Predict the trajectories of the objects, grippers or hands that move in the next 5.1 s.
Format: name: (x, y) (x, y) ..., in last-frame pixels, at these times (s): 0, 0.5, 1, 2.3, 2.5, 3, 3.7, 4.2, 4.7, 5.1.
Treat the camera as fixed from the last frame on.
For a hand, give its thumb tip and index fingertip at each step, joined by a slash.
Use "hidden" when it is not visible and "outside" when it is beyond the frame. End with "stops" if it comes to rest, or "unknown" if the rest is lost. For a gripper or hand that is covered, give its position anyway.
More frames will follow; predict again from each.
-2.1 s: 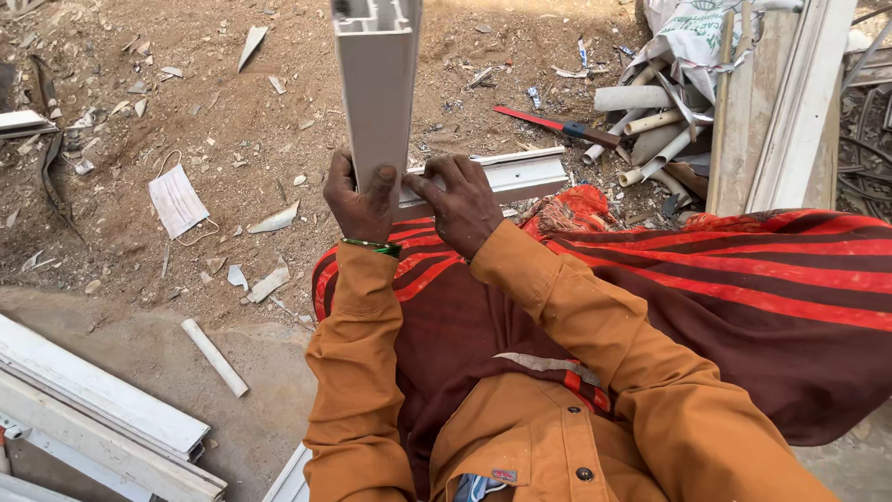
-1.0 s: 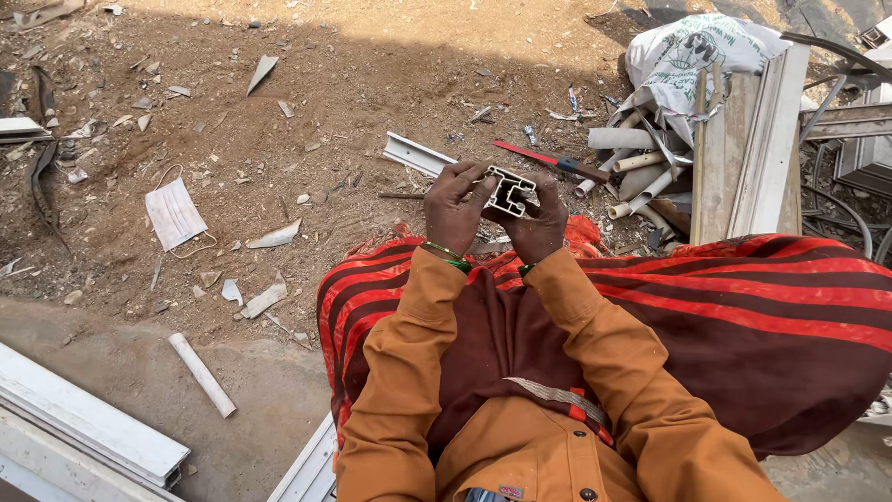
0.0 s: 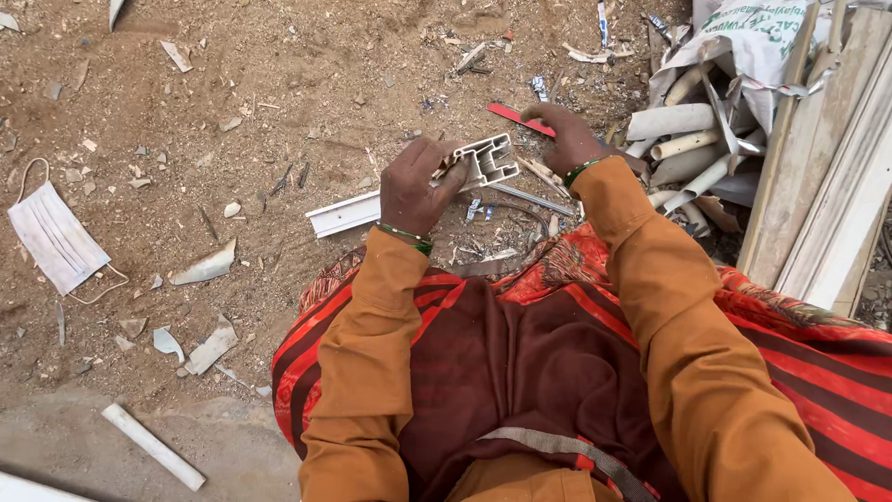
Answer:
white L-shaped PVC window frame corner: (439, 181) (441, 156) (494, 172) (468, 192) (444, 183) (444, 193) (448, 202) (451, 185) (448, 173) (455, 156)
red hacksaw blade with taped handle: (546, 130) (547, 125) (582, 139) (533, 268) (505, 242) (491, 224) (541, 190) (502, 188) (478, 186) (486, 153)
left hand: (465, 164)/(457, 147) (461, 166)/(454, 137) (488, 191)/(468, 176) (465, 187)/(426, 131) (444, 185)/(400, 135) (440, 188)/(389, 145) (443, 179)/(410, 144) (446, 168)/(413, 132) (447, 164)/(404, 117) (457, 158)/(423, 117)
right hand: (549, 152)/(525, 120) (546, 143)/(562, 127) (586, 139)/(560, 140) (534, 268)/(529, 238) (520, 261)/(500, 204) (498, 226)/(439, 198) (493, 205)/(439, 187) (532, 221)/(462, 180) (481, 202)/(472, 158) (494, 174)/(480, 139)

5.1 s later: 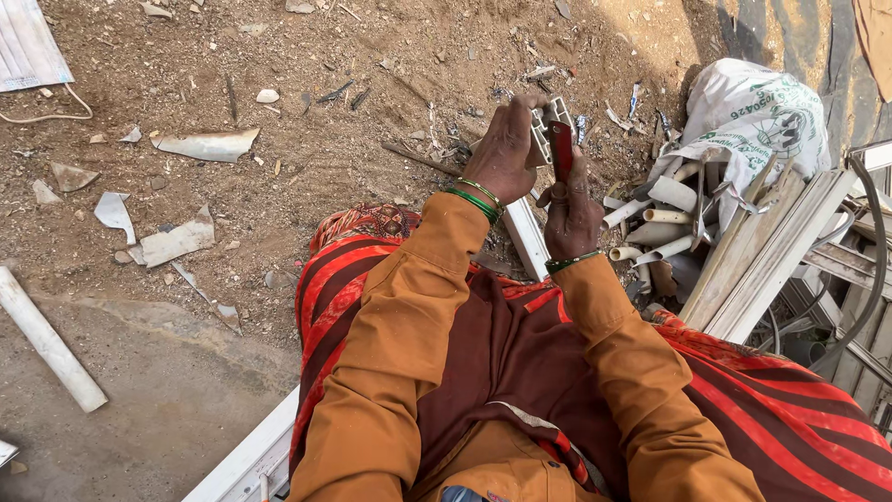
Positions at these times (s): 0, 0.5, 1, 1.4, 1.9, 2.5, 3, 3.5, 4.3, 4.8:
white L-shaped PVC window frame corner: (538, 153) (540, 146) (535, 142) (532, 138) stops
red hacksaw blade with taped handle: (563, 165) (564, 164) (559, 156) (558, 154) (544, 141) (548, 138) (547, 148) (553, 158) (553, 151) (548, 163)
left hand: (529, 156)/(540, 104) (526, 162)/(540, 105) (523, 156)/(539, 98) (519, 150)/(535, 80) (528, 139)/(534, 85) (527, 130)/(537, 79) (513, 145)/(529, 89) (516, 146)/(525, 80) (515, 143)/(526, 87) (522, 144)/(530, 87)
right hand: (560, 185)/(582, 150) (563, 170)/(579, 144) (567, 165)/(564, 135) (563, 167)/(566, 134) (555, 157)/(550, 122) (554, 159)/(557, 122) (552, 175)/(562, 138) (555, 182)/(570, 144) (553, 167)/(563, 130) (545, 179)/(566, 149)

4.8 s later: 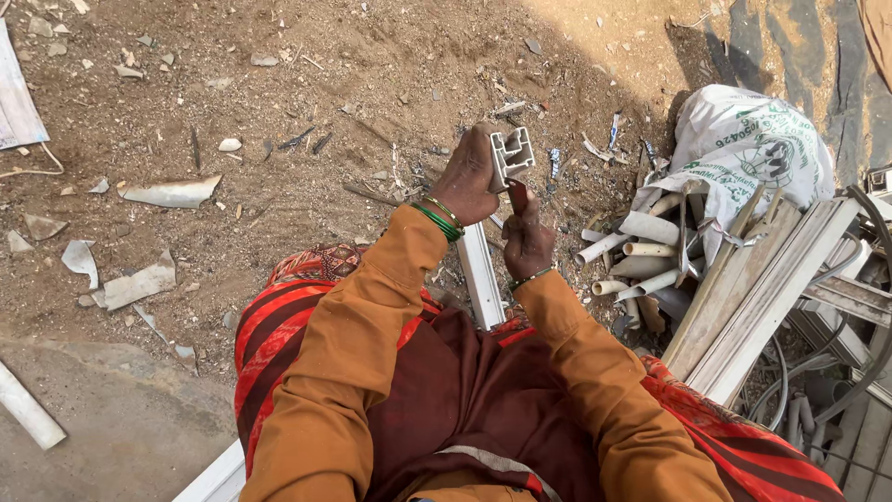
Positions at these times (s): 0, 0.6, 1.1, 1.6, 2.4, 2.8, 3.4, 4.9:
white L-shaped PVC window frame corner: (499, 174) (501, 176) (502, 223) (481, 227) (491, 235) (503, 253) (509, 257) (503, 236)
red hacksaw blade with taped handle: (520, 202) (516, 182) (566, 261) (535, 391) (541, 385) (547, 394) (553, 391) (548, 398)
left hand: (494, 183)/(496, 129) (516, 176)/(501, 137) (502, 214)/(495, 185) (503, 237)/(478, 224) (509, 252)/(492, 235) (511, 265)/(506, 240) (522, 283)/(535, 250) (514, 280)/(534, 255)
right hand: (520, 217)/(535, 191) (517, 208)/(537, 182) (562, 279)/(587, 231) (527, 343)/(546, 283) (531, 333)/(535, 279) (540, 345)/(541, 296) (548, 347)/(569, 285) (535, 317)/(556, 266)

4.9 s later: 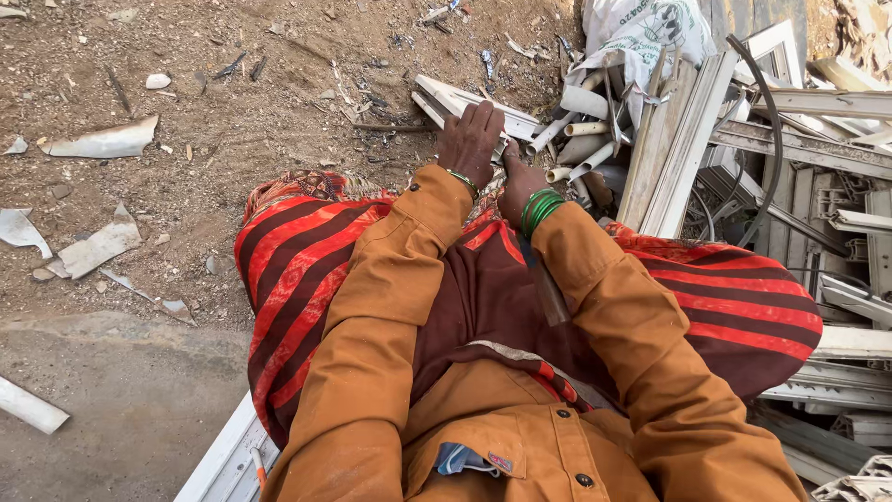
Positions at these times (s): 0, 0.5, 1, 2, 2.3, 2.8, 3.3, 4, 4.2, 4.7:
red hacksaw blade with taped handle: (537, 258) (532, 242) (530, 246) (540, 237) (523, 235) (512, 231) (498, 207) (479, 209) (493, 209) (474, 224)
left hand: (484, 152)/(499, 117) (483, 152)/(499, 121) (485, 150)/(502, 123) (474, 159)/(492, 120) (475, 160)/(493, 120) (473, 163)/(493, 127) (469, 162)/(490, 136) (456, 163)/(477, 136) (461, 159)/(447, 109) (482, 140)/(441, 149)
right hand: (507, 192)/(515, 139) (507, 186)/(503, 159) (503, 192)/(503, 166) (534, 243)/(548, 202) (521, 245)/(537, 201) (509, 254)/(523, 234) (495, 242)/(509, 217) (460, 248)/(488, 218) (489, 247)/(501, 227) (466, 256)/(484, 239)

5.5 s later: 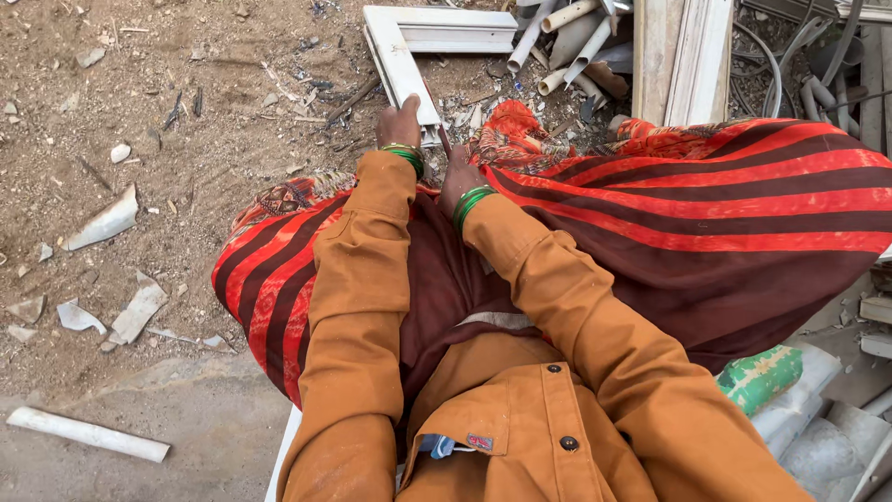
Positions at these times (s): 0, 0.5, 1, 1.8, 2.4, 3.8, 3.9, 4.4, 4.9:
white L-shaped PVC window frame corner: (407, 42) (414, 45) (396, 67) (366, 28) outside (356, 11) (353, 10) (336, 53) (346, 85)
red hacksaw blade with taped handle: (450, 153) (443, 144) (465, 136) (397, 56) (351, 11) outside outside (440, 47) (440, 47)
left hand: (416, 97)/(410, 119) (408, 99)/(411, 124) (386, 88)/(393, 109) outside outside outside outside (267, 27)/(333, 34) (276, 59)/(335, 60)
right hand: (449, 185)/(460, 163) (445, 185)/(457, 163) (448, 144)/(456, 134) (396, 59)/(393, 40) (359, 16)/(362, 5) outside/(421, 9) outside/(445, 8) (362, 84)/(359, 78) (364, 85)/(367, 95)

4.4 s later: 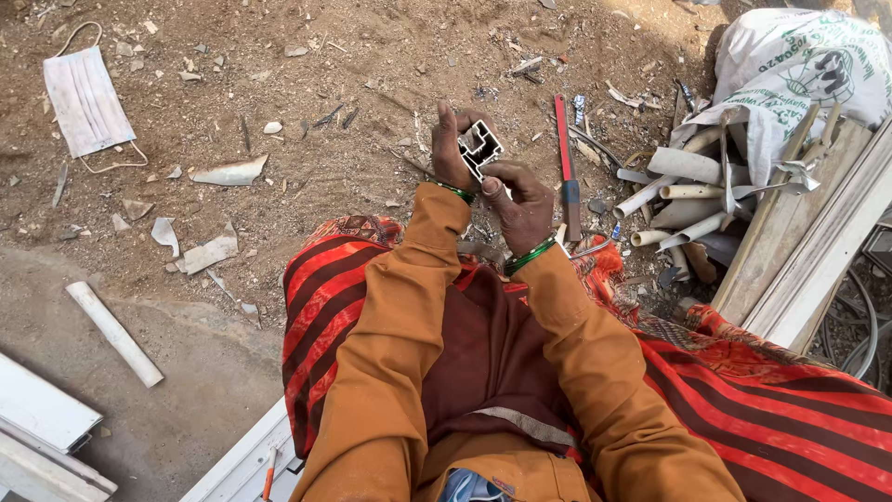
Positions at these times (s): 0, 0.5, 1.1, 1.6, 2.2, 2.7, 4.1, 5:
white L-shaped PVC window frame corner: (479, 151) (473, 176) (474, 186) (485, 188) (487, 177) (481, 178) (474, 40) (478, 89)
thin grey metal rod tool: hidden (597, 242) (597, 242) (597, 242) (597, 242) (597, 242) hidden (484, 166)
left hand: (437, 109)/(485, 132) (429, 133)/(476, 152) (424, 144)/(475, 161) (428, 144)/(476, 167) (431, 134)/(481, 157) (429, 137)/(478, 161) (510, 34)/outside (486, 38)/outside
right hand: (488, 186)/(488, 177) (488, 184)/(485, 190) (500, 183)/(490, 192) (486, 203)/(484, 204) (499, 184)/(496, 187) (517, 175)/(512, 176) (461, 110)/(450, 106) (513, 206)/(512, 198)

